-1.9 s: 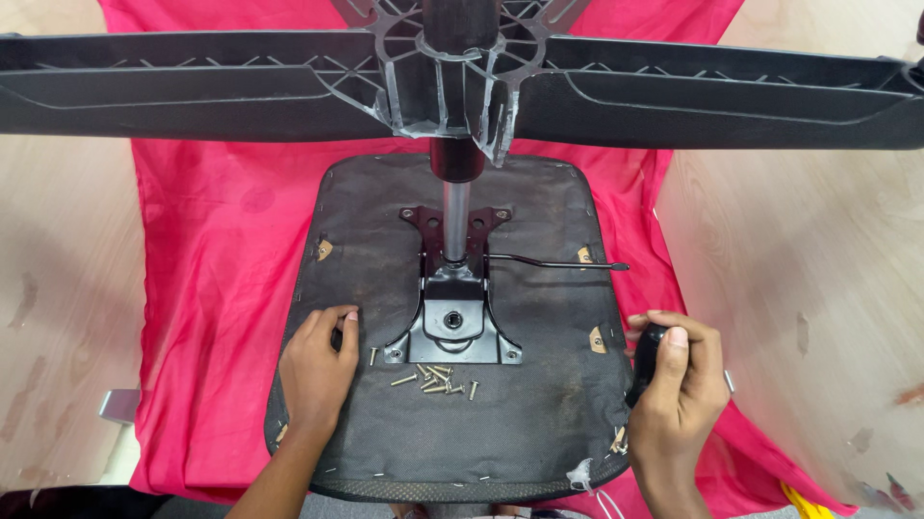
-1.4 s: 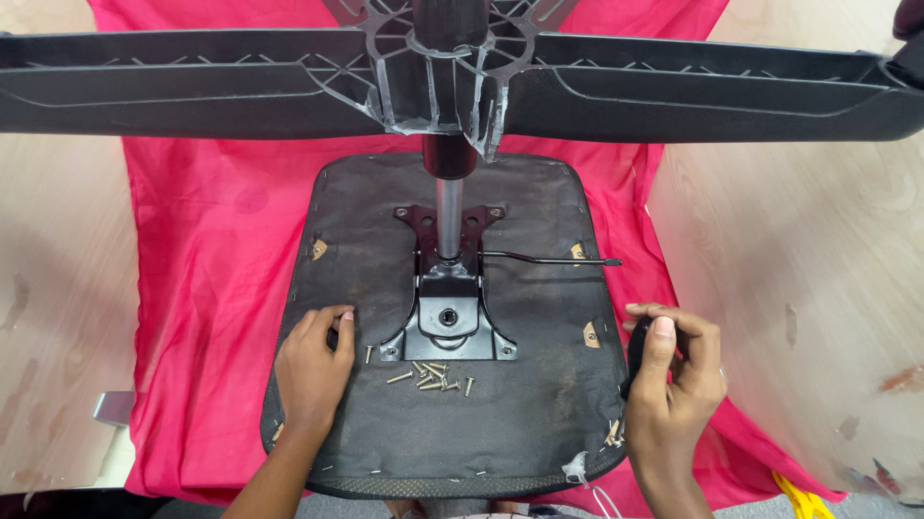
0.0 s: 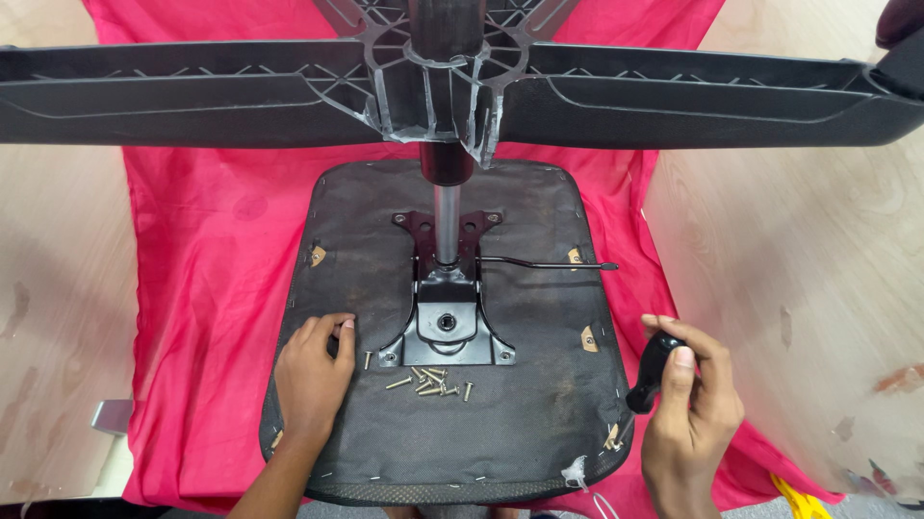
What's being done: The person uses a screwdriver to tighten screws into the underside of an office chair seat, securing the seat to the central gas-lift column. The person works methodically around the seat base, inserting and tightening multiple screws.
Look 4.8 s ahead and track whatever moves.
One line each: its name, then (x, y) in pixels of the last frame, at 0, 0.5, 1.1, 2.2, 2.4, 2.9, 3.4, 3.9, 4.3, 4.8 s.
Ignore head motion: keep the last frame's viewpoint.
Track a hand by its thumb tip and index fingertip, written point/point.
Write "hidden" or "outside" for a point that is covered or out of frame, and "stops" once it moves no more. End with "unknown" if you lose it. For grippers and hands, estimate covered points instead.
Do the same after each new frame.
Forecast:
black-handled screwdriver: (647, 379) (647, 376) (648, 371) (642, 372) (651, 375) (657, 382) (658, 382) (664, 384) stops
right hand: (669, 344)/(671, 320) (652, 334)/(667, 314) (662, 337)/(668, 310) (644, 332)/(657, 315) (663, 339)/(671, 319) (657, 345)/(678, 322) (672, 345)/(688, 321) (690, 355)/(694, 328) (684, 356)/(700, 329) (676, 351)/(706, 326)

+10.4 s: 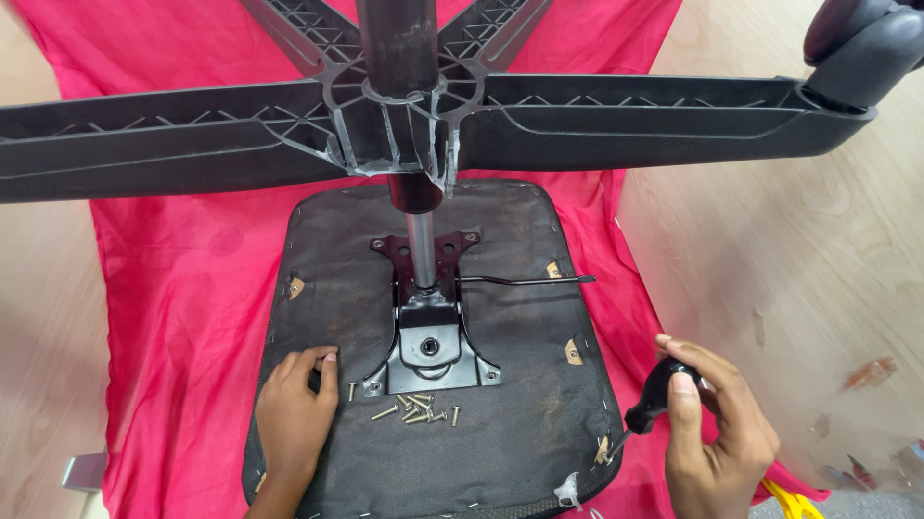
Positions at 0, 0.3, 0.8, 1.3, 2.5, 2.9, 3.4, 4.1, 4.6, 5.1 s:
right hand: (673, 371)/(681, 346) (667, 370)/(689, 340) (674, 376)/(694, 343) (673, 375)/(686, 346) (677, 374)/(691, 344) (678, 371)/(695, 339) (688, 376)/(704, 345) stops

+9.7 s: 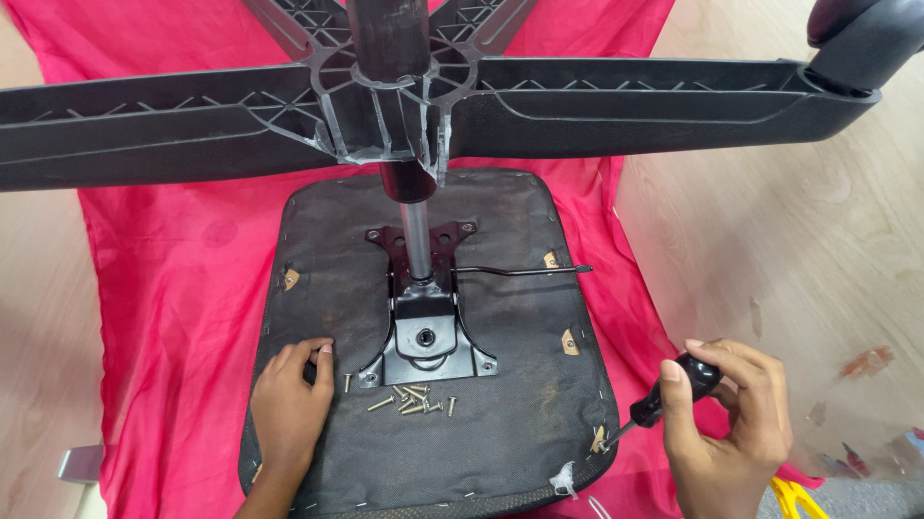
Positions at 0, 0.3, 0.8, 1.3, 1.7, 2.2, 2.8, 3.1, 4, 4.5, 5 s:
left hand: (326, 350)/(325, 348) (326, 350)/(326, 348) (326, 351)/(326, 349) (327, 351)/(327, 349) (327, 351)/(327, 349) (327, 351)/(327, 349) (328, 352)/(328, 349) (327, 352)/(327, 348) (326, 353)/(327, 349) (326, 353)/(326, 349) (354, 348)/(347, 334)

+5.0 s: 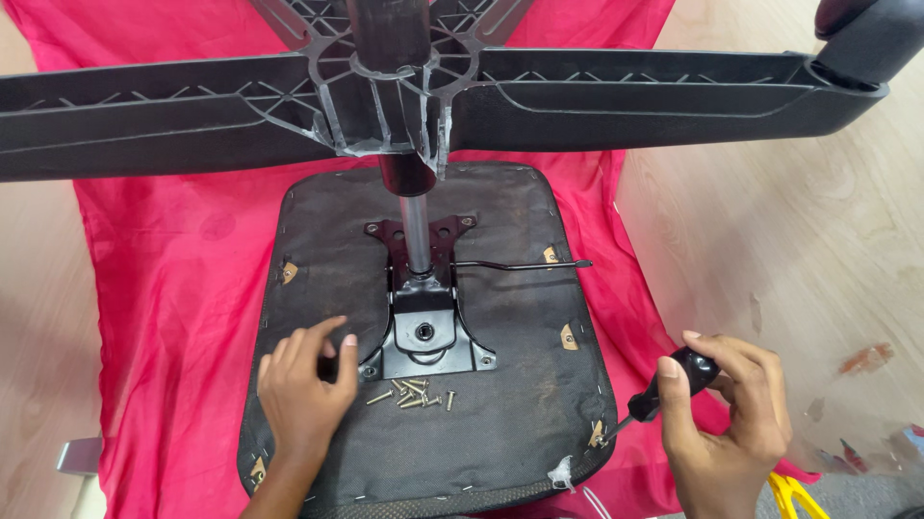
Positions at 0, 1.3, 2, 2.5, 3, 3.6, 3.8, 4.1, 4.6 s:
left hand: (352, 340)/(346, 326) (606, 456)/(609, 434) (604, 454)/(606, 435) (610, 459)/(602, 433) (610, 462)/(606, 437) (486, 376)/(484, 345) (403, 348)/(387, 306) (396, 356)/(371, 312) (373, 345)/(365, 315)
right hand: (674, 362)/(698, 335) (683, 366)/(708, 337) (679, 367)/(695, 340) (680, 366)/(711, 340) (684, 371)/(712, 342) (691, 378)/(717, 350) (689, 370)/(715, 344) (693, 371)/(713, 346) (691, 379)/(721, 355)

